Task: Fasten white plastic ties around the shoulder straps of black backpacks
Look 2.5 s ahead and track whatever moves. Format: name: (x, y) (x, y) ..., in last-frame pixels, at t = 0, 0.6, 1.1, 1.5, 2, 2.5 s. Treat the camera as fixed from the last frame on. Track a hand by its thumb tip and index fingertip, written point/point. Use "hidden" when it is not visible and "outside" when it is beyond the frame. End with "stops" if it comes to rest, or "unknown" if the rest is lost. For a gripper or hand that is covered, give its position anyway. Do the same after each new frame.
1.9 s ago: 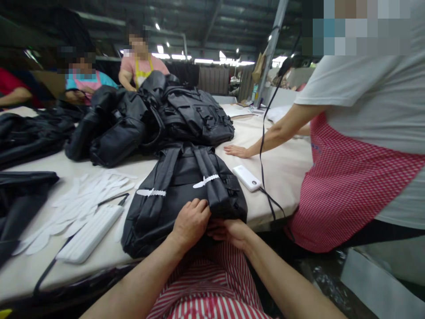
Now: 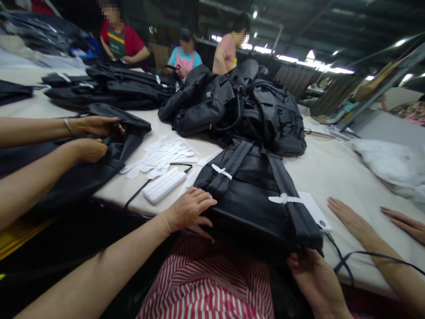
black backpack with white ties on its straps: (256, 197) (252, 197) (249, 197) (251, 199) (252, 200) (248, 203)
left hand: (214, 220)/(217, 202) (206, 215)/(215, 214) (198, 219)/(208, 217) (240, 267)/(242, 268) (251, 249)/(248, 244) (250, 265)/(249, 249)
right hand: (303, 244)/(306, 243) (300, 251)/(301, 249) (287, 258)/(284, 244) (289, 256)/(283, 259) (296, 250)/(292, 254) (277, 263)/(271, 274)

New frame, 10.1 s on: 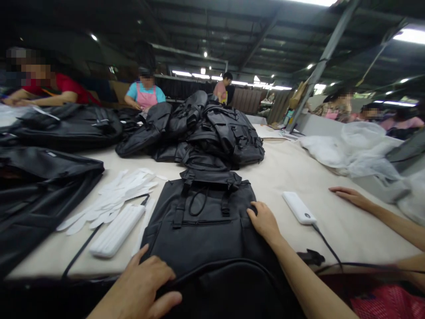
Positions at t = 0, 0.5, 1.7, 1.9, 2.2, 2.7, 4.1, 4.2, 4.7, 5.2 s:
black backpack with flap and drawstring: (209, 244) (206, 239) (205, 233) (205, 234) (204, 237) (204, 240) (214, 240) (214, 239) (209, 249) (209, 255)
left hand: (181, 289)/(182, 279) (191, 194)/(193, 193) (200, 210)/(202, 207) (200, 209)/(203, 207) (197, 201)/(200, 201) (202, 198)/(213, 208) (205, 179)/(205, 189) (205, 179)/(205, 189) (202, 200)/(207, 200) (201, 208)/(204, 208)
right hand: (252, 210)/(253, 204) (199, 193)/(209, 192) (210, 178)/(208, 179) (205, 187)/(210, 186) (207, 194)/(207, 195) (207, 230)/(210, 227) (284, 186)/(274, 192) (287, 188)/(279, 198) outside (229, 224)/(227, 221)

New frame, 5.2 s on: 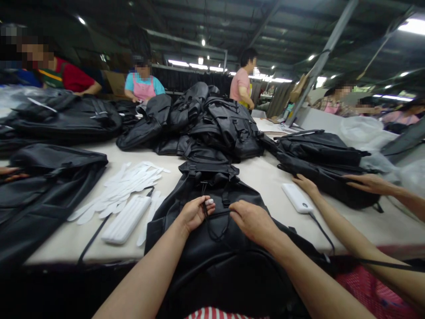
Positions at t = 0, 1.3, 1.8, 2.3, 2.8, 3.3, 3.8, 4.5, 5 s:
black backpack with flap and drawstring: (216, 239) (212, 221) (209, 219) (212, 219) (212, 221) (212, 225) (210, 226) (213, 225) (216, 222)
left hand: (206, 198)/(209, 198) (208, 177)/(210, 177) (209, 175)/(210, 176) (206, 177)/(208, 175) (208, 187)/(207, 183) (204, 191)/(207, 189) (204, 195)/(208, 190) (205, 186)/(209, 184) (211, 189)/(214, 191)
right hand: (234, 212)/(232, 209) (215, 169)/(212, 167) (210, 174)/(206, 172) (225, 158)/(222, 155) (215, 163)/(208, 158) (218, 181)/(213, 181) (212, 183)/(212, 182) (213, 179)/(212, 180) (222, 171)/(221, 172)

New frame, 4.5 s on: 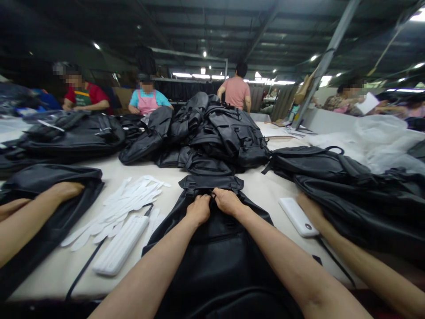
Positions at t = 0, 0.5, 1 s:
left hand: (206, 203)/(211, 200) (211, 209)/(214, 210) (211, 215)/(216, 215)
right hand: (214, 196)/(214, 196) (223, 187)/(223, 187) unknown

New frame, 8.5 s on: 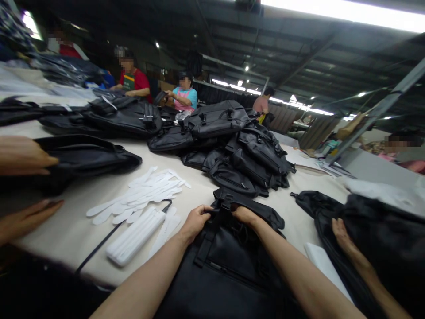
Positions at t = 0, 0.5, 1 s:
left hand: (209, 216)/(215, 210) (218, 214)/(220, 217) (209, 200)/(208, 213)

